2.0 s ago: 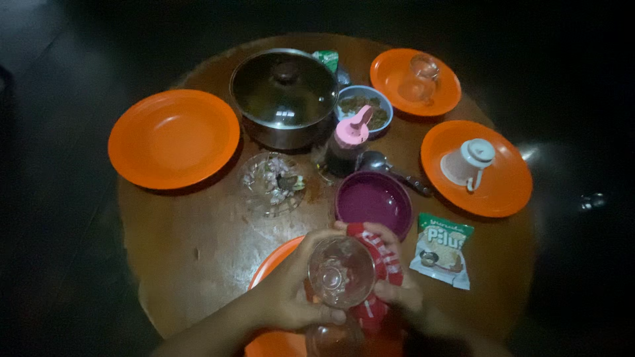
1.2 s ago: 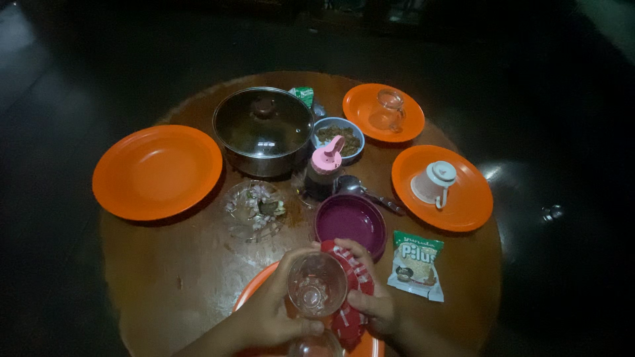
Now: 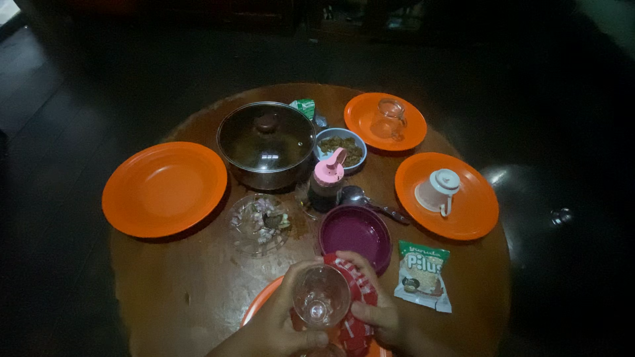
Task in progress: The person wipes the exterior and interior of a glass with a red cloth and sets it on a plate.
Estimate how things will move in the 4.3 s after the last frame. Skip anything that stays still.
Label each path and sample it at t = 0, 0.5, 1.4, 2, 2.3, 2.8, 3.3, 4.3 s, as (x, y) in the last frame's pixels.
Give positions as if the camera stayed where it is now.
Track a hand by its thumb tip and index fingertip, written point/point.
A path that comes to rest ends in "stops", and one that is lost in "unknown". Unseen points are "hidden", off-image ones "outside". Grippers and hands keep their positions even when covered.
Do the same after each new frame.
clear drinking glass: (320, 297) (319, 299) (319, 306) (316, 302) (316, 320) (322, 321) (316, 317) (293, 305)
red checked cloth: (361, 297) (359, 297) (359, 290) (358, 294) (351, 289) (350, 296) (348, 297) (345, 288)
left hand: (327, 338)/(319, 263) (324, 338)/(322, 263) (324, 338)/(325, 273) (325, 343)/(314, 263) outside/(314, 279) (329, 334)/(315, 295) (330, 327)/(310, 282) (310, 333)/(284, 259)
right hand: (355, 305)/(340, 254) (355, 313)/(343, 259) (358, 300)/(340, 252) (332, 310)/(339, 253) (354, 295)/(337, 258) (350, 284)/(323, 281) (352, 290)/(320, 279) (363, 293)/(318, 273)

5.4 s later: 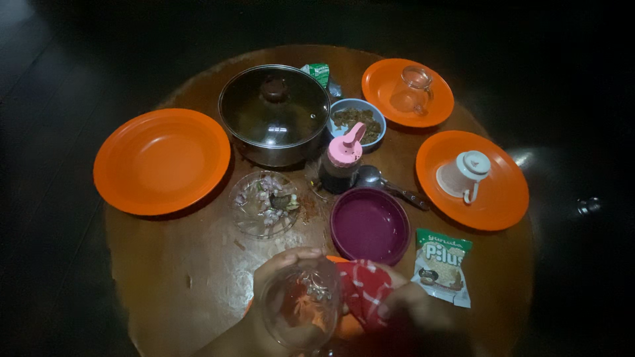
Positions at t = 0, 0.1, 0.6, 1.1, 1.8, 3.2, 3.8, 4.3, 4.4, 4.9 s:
clear drinking glass: (305, 303) (306, 303) (312, 310) (310, 302) (295, 287) (298, 308) (308, 294) (320, 296) (326, 294) (332, 298)
red checked cloth: (365, 291) (366, 287) (364, 290) (362, 292) (359, 293) (366, 299) (365, 289) (338, 299) (339, 300) (349, 301)
left hand: (325, 339)/(289, 254) (323, 337)/(295, 257) (328, 345)/(303, 261) (328, 334)/(299, 255) (333, 316)/(288, 240) (321, 345)/(284, 263) (336, 324)/(300, 250) (331, 313)/(332, 260) (322, 307)/(337, 263) (328, 303)/(343, 271)
right hand: (379, 316)/(327, 275) (388, 306)/(342, 265) (381, 319)/(331, 270) (375, 313)/(319, 266) (374, 322)/(329, 295) (364, 314)/(339, 289) (357, 300)/(352, 279) (346, 317)/(346, 304) (346, 326)/(339, 297) (353, 317)/(363, 300)

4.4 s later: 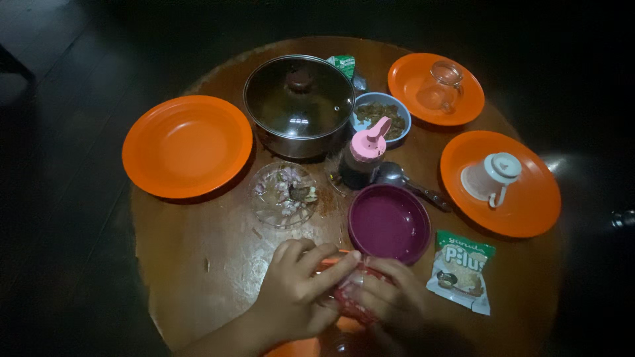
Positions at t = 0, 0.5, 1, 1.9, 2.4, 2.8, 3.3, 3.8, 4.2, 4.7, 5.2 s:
clear drinking glass: (342, 286) (348, 290) (342, 283) (343, 290) (343, 291) (343, 291) (346, 295) (361, 279) (357, 280) (349, 288) (362, 282)
red checked cloth: (355, 293) (365, 294) (357, 286) (361, 306) (355, 307) (363, 306) (371, 308) (378, 285) (367, 287) (355, 297) (376, 287)
left hand: (337, 298)/(355, 256) (343, 295)/(361, 264) (336, 296)/(341, 251) (333, 290)/(353, 280) (333, 293)/(355, 282) (333, 294)/(357, 285) (337, 290)/(363, 287) (345, 323)/(341, 258) (316, 264)/(330, 249) (310, 247)/(326, 248) (329, 285)/(335, 244)
right hand: (361, 320)/(355, 290) (368, 311)/(379, 295) (355, 307)/(358, 271) (348, 320)/(339, 275) (338, 321)/(328, 275) (346, 321)/(334, 274) (347, 320)/(335, 273) (389, 282)/(360, 261) (377, 298)/(354, 268) (348, 326)/(349, 273) (396, 299)/(368, 262)

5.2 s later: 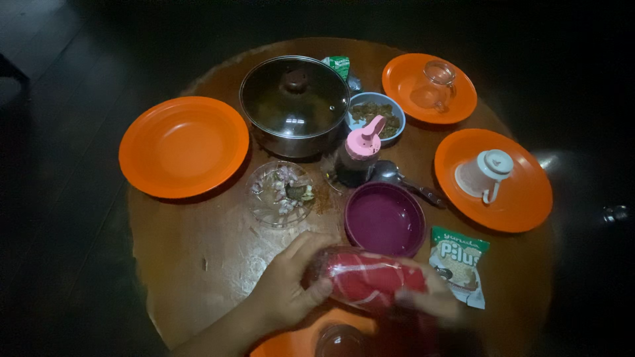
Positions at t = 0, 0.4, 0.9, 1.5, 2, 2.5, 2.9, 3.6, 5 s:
clear drinking glass: (361, 279) (356, 278) (350, 283) (353, 273) (352, 281) (356, 281) (360, 276) (356, 286) (269, 214)
red checked cloth: (375, 284) (369, 285) (359, 293) (377, 286) (360, 289) (366, 290) (375, 281) (365, 296) (402, 269)
left hand: (329, 280)/(335, 241) (319, 265)/(319, 252) (318, 247)/(320, 253) (326, 271)/(320, 242) (315, 248)/(324, 249) (314, 256)/(325, 260) (327, 269)/(332, 253) (321, 248)/(324, 259) (271, 224)/(253, 198)
right hand: (395, 294)/(366, 260) (385, 322)/(361, 267) (353, 340)/(349, 265) (384, 284)/(368, 286) (353, 323)/(343, 265) (368, 322)/(354, 271) (381, 298)/(370, 266) (358, 325)/(375, 276) (404, 263)/(396, 247)

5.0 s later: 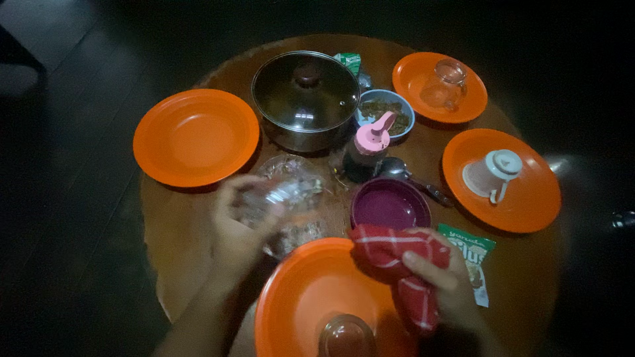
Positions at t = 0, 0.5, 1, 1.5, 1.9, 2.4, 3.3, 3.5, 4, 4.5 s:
clear drinking glass: (278, 201) (202, 173) (203, 144) (206, 131) stops
red checked cloth: (405, 263) (365, 282) (363, 279) (359, 274) (361, 277) (366, 286) (369, 284) (369, 285) (368, 288) (392, 284)
metal spoon: (410, 178) (410, 178) (410, 178) (410, 178) (410, 178) (410, 178) (429, 188) (435, 185) (439, 192) (334, 226)
left hand: (279, 213)/(262, 187) (216, 177)/(161, 154) (214, 130)/(176, 110) (215, 124)/(191, 108) (262, 118)/(225, 94) (430, 191)/(428, 178) (425, 175)/(423, 174) (426, 175)/(425, 173) (452, 225)/(467, 209) (343, 234)/(343, 224)
right hand: (408, 256)/(400, 242) (359, 289)/(357, 268) (362, 288)/(358, 268) (360, 286)/(356, 267) (362, 292)/(358, 273) (363, 301)/(358, 273) (364, 298)/(360, 271) (365, 300)/(360, 273) (363, 307)/(372, 290) (387, 283)/(402, 264)

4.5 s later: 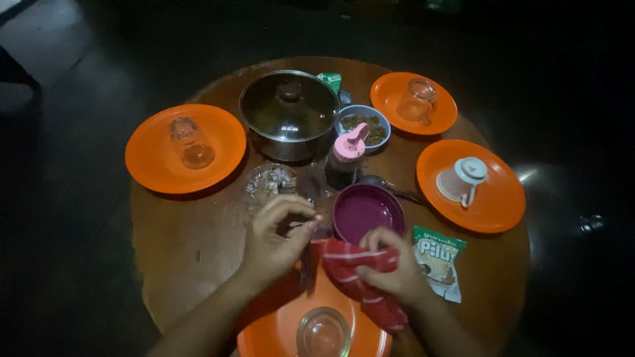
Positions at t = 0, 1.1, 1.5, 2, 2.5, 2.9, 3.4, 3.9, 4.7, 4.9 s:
red checked cloth: (360, 273) (353, 263) (358, 255) (355, 259) (366, 257) (374, 260) (382, 265) (356, 265) stops
metal spoon: (311, 223) (322, 268) (312, 289) (312, 290) (314, 291) (335, 250) (339, 248) (347, 241) hidden hidden
left hand: (314, 226)/(313, 217) (319, 265)/(329, 239) (325, 270)/(329, 237) (327, 274)/(333, 238) (328, 275)/(334, 242) (323, 249)/(328, 235) (324, 247)/(329, 258) (326, 260)/(329, 255) (323, 267)/(325, 259) (324, 271)/(326, 262)
right hand: (355, 272)/(369, 254) (344, 270)/(359, 250) (352, 260)/(366, 238) (338, 273)/(357, 242) (352, 260)/(372, 239) (363, 260)/(380, 244) (368, 267)/(379, 245) (344, 266)/(356, 253) (334, 275)/(359, 249) (335, 267)/(361, 249)

